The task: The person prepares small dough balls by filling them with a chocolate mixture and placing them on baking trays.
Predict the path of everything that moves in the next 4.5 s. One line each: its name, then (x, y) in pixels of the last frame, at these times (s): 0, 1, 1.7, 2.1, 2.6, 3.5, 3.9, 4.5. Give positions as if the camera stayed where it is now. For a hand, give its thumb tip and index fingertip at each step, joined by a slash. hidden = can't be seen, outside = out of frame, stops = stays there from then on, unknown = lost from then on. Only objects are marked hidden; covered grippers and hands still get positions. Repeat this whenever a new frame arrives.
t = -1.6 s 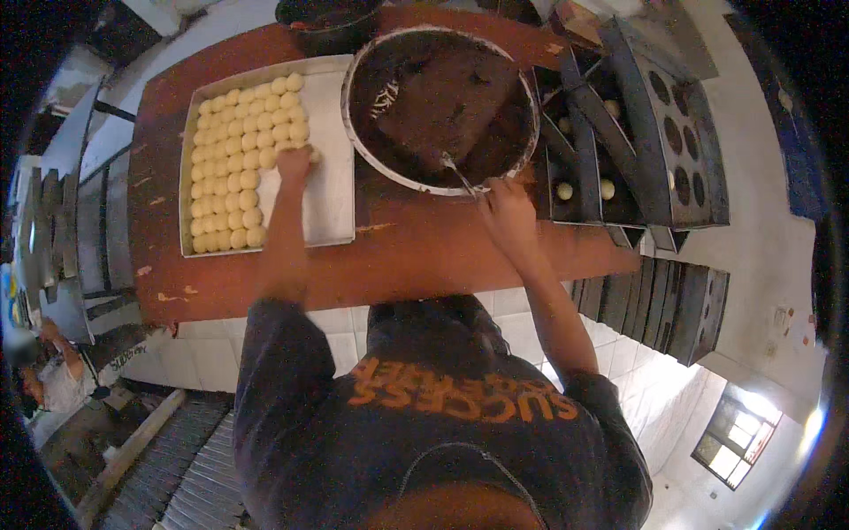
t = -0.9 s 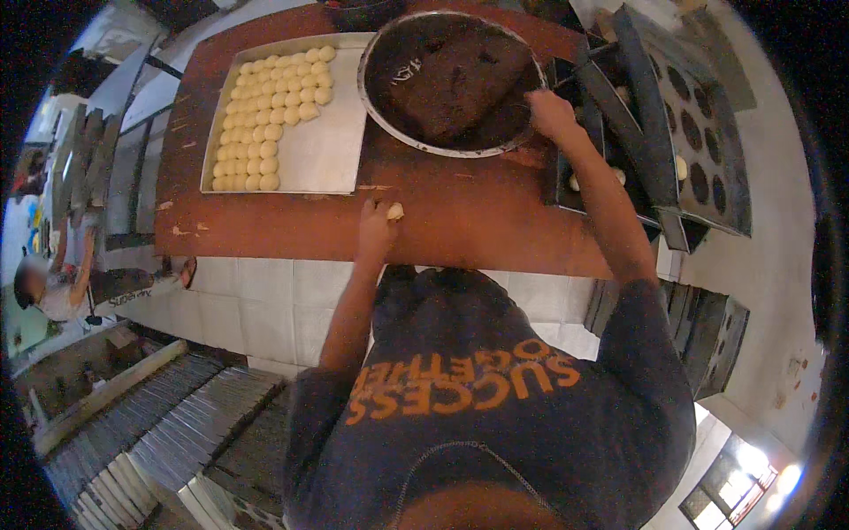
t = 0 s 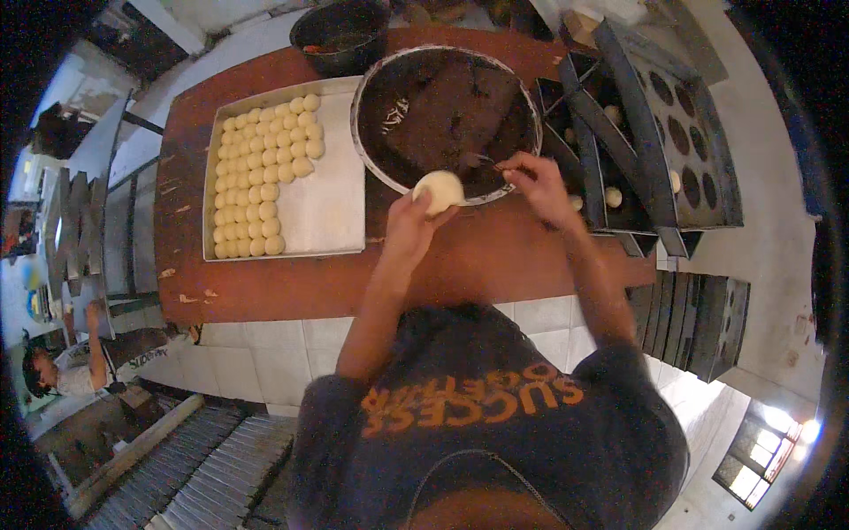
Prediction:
metal spoon: (488, 162) (474, 192) stops
pale yellow dough ball: (438, 192) (478, 207) (544, 237) (548, 232) (534, 217) (568, 240) (609, 279) (638, 286)
left hand: (427, 192)/(439, 185) (478, 220)/(497, 203) (583, 256)/(565, 234) (608, 254)/(587, 238) (575, 250)/(571, 230) (609, 264)/(606, 256) (642, 306)/(648, 281) (668, 317)/(678, 311)
right hand: (512, 175)/(505, 168) (517, 228)/(518, 211) (579, 273)/(588, 253) (596, 269)/(603, 257) (573, 262)/(585, 251) (618, 279)/(627, 271) (667, 299)/(669, 291) (684, 295)/(672, 291)

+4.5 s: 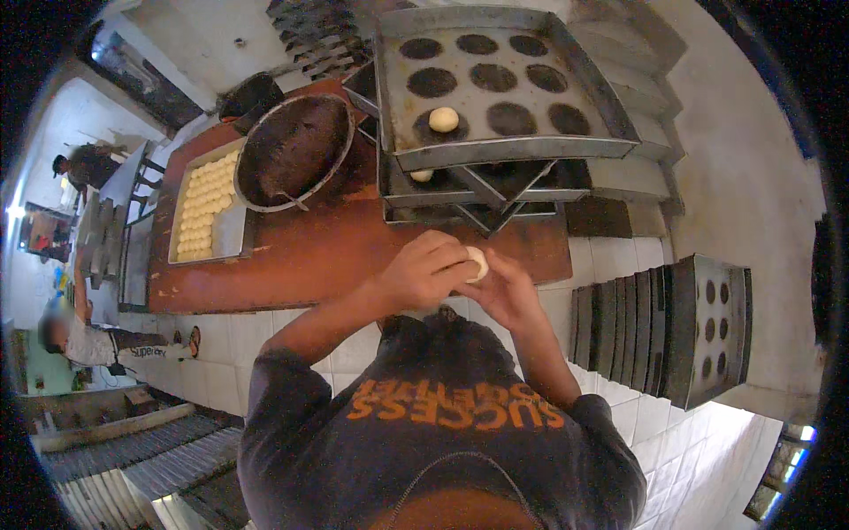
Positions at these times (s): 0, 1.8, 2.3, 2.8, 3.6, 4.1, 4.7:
metal spoon: (292, 200) (292, 200) (292, 200) (292, 200) (298, 202) (303, 199) (346, 149)
pale yellow dough ball: (472, 264) (506, 114) stops
pale yellow dough ball: hidden hidden hidden hidden hidden (226, 228) (277, 274)
left hand: (464, 281)/(469, 269) (199, 358)/(185, 346) (199, 352)/(186, 341) (199, 336)/(187, 327) (212, 230)/(202, 230) (218, 222)/(222, 222) (275, 283)/(272, 271)
right hand: (494, 249)/(469, 246) (562, 177)/(568, 159) (568, 178)/(574, 162) (569, 177)/(577, 162) (301, 219)/(305, 208) (306, 200)/(310, 192) (351, 157)/(352, 155)

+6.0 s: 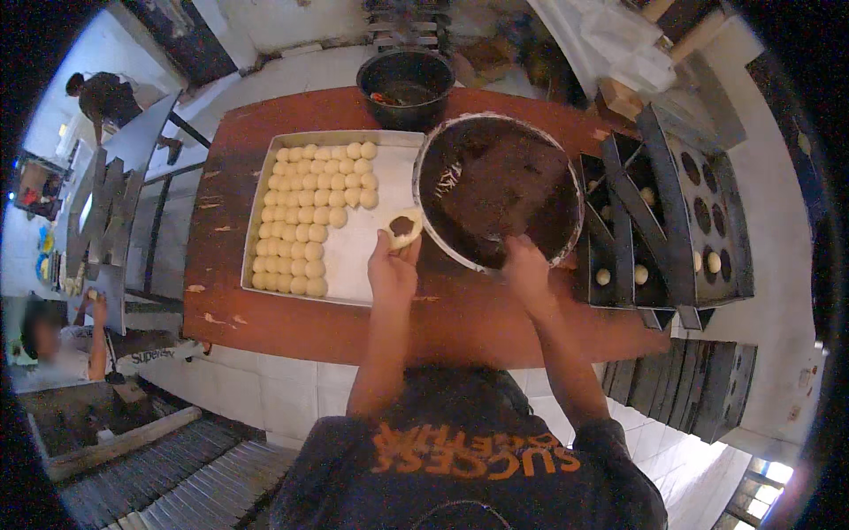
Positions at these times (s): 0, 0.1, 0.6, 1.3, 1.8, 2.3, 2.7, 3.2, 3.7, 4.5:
metal spoon: (497, 238) (489, 242) (500, 264) stops
pale yellow dough ball: (403, 228) (420, 232) (548, 254) (577, 322) (588, 314) (561, 323) (578, 335) (636, 348) (661, 354) (672, 353)
left hand: (379, 232)/(395, 223) (393, 234)/(412, 226) (538, 288)/(551, 244) (595, 322)/(584, 313) (605, 321)/(604, 310) (577, 332)/(576, 317) (597, 343)/(590, 321) (647, 353)/(648, 346) (670, 356)/(670, 352) (679, 364)/(676, 353)
right hand: (514, 253)/(509, 239) (500, 250)/(496, 237) (561, 279)/(568, 254) (600, 345)/(606, 333) (605, 338)/(618, 323) (583, 347)/(591, 340) (593, 354)/(603, 346) (647, 367)/(657, 357) (677, 367)/(683, 363) (689, 373)/(695, 364)

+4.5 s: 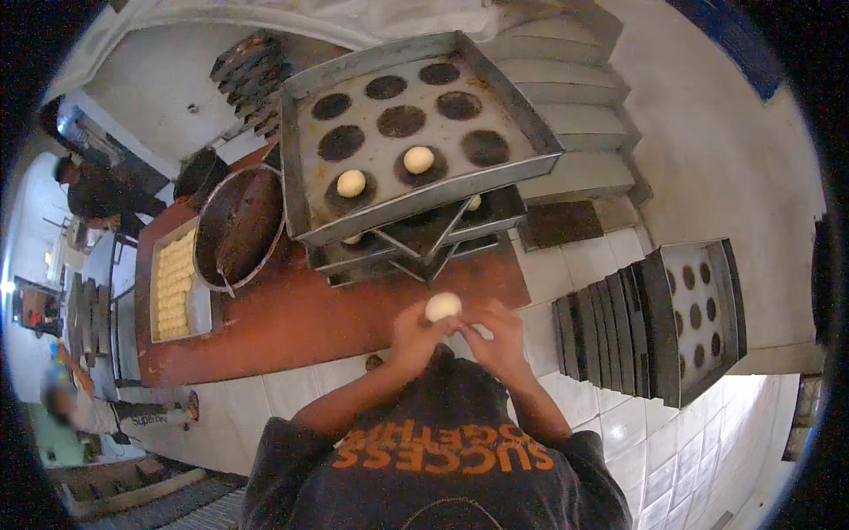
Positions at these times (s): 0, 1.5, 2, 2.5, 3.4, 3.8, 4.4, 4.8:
metal spoon: (225, 281) (225, 281) (225, 281) (225, 281) (283, 218) (286, 219) (222, 287) (234, 270)
pale yellow dough ball: (443, 307) (502, 100) (472, 141) stops
pale yellow dough ball: hidden hidden hidden (178, 298) (232, 351) (253, 355) (206, 297) (181, 309)
left hand: (451, 318)/(448, 306) (359, 352)/(351, 338) (231, 351)/(226, 344) (194, 301)/(187, 297) (247, 357)/(243, 351) (269, 360)/(268, 355) (210, 296)/(220, 289) (184, 312)/(191, 306)
right hand: (466, 327)/(466, 312) (505, 127)/(512, 106) (497, 115)/(502, 106) (237, 292)/(235, 284) (288, 222)/(291, 219) (295, 222)/(297, 219) (231, 295)/(228, 289) (239, 274)/(237, 268)

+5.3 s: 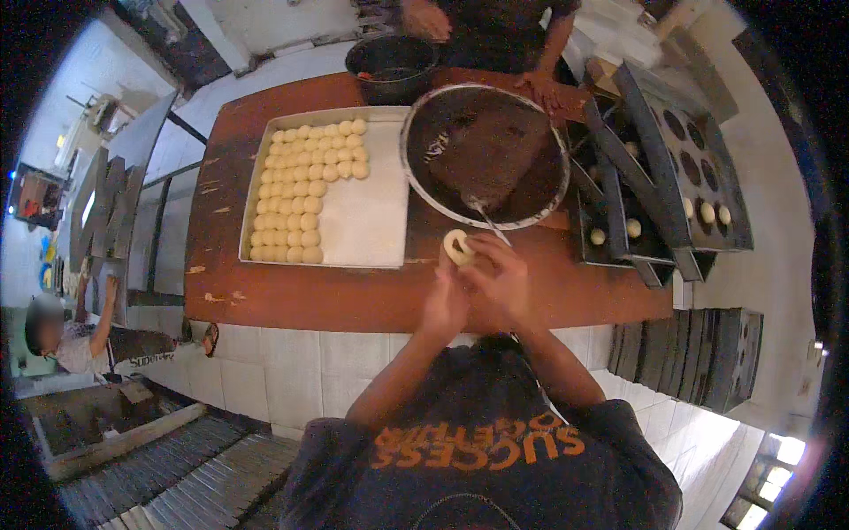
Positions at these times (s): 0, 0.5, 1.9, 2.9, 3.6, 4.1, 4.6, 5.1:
pale yellow dough ball: (459, 246) (562, 300) (655, 306) (687, 354) (681, 334) (671, 158) stops
pale yellow dough ball: hidden hidden hidden hidden hidden hidden (317, 186) (329, 169)
left hand: (436, 263)/(456, 244) (563, 294)/(562, 285) (654, 310)/(651, 300) (676, 350)/(688, 332) (683, 352)/(689, 327) (543, 327)/(536, 314) (351, 224)/(340, 215) (341, 174)/(334, 174)
right hand: (471, 262)/(472, 247) (570, 311)/(576, 295) (656, 323)/(668, 311) (702, 347)/(708, 336) (692, 331)/(681, 320) (680, 167)/(675, 153) (662, 238)/(662, 225) (506, 250)/(516, 231)

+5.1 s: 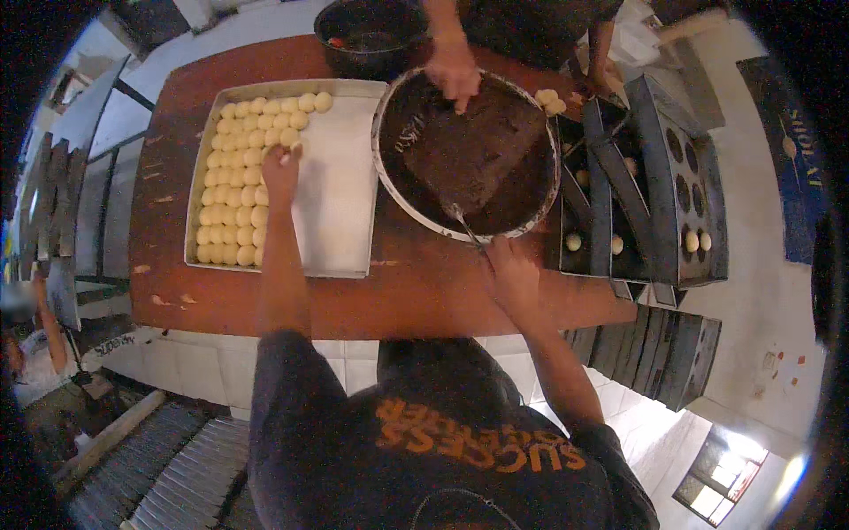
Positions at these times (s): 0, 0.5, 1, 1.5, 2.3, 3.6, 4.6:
metal spoon: (468, 228) (468, 209) (514, 168) (500, 246) (466, 237) stops
pale yellow dough ball: (284, 156) (408, 306) (421, 318) (450, 292) (435, 303) (650, 357) (673, 352)
left hand: (298, 160)/(290, 159) (406, 313)/(398, 299) (421, 321)/(414, 315) (430, 286)/(432, 278) (401, 293)/(418, 280) (632, 343)/(628, 329) (656, 338)/(652, 331)
right hand: (484, 263)/(497, 243) (483, 222)/(485, 212) (522, 174)/(521, 170) (513, 257)/(509, 254) (465, 268)/(462, 258) (629, 352)/(636, 345) (649, 349)/(660, 342)

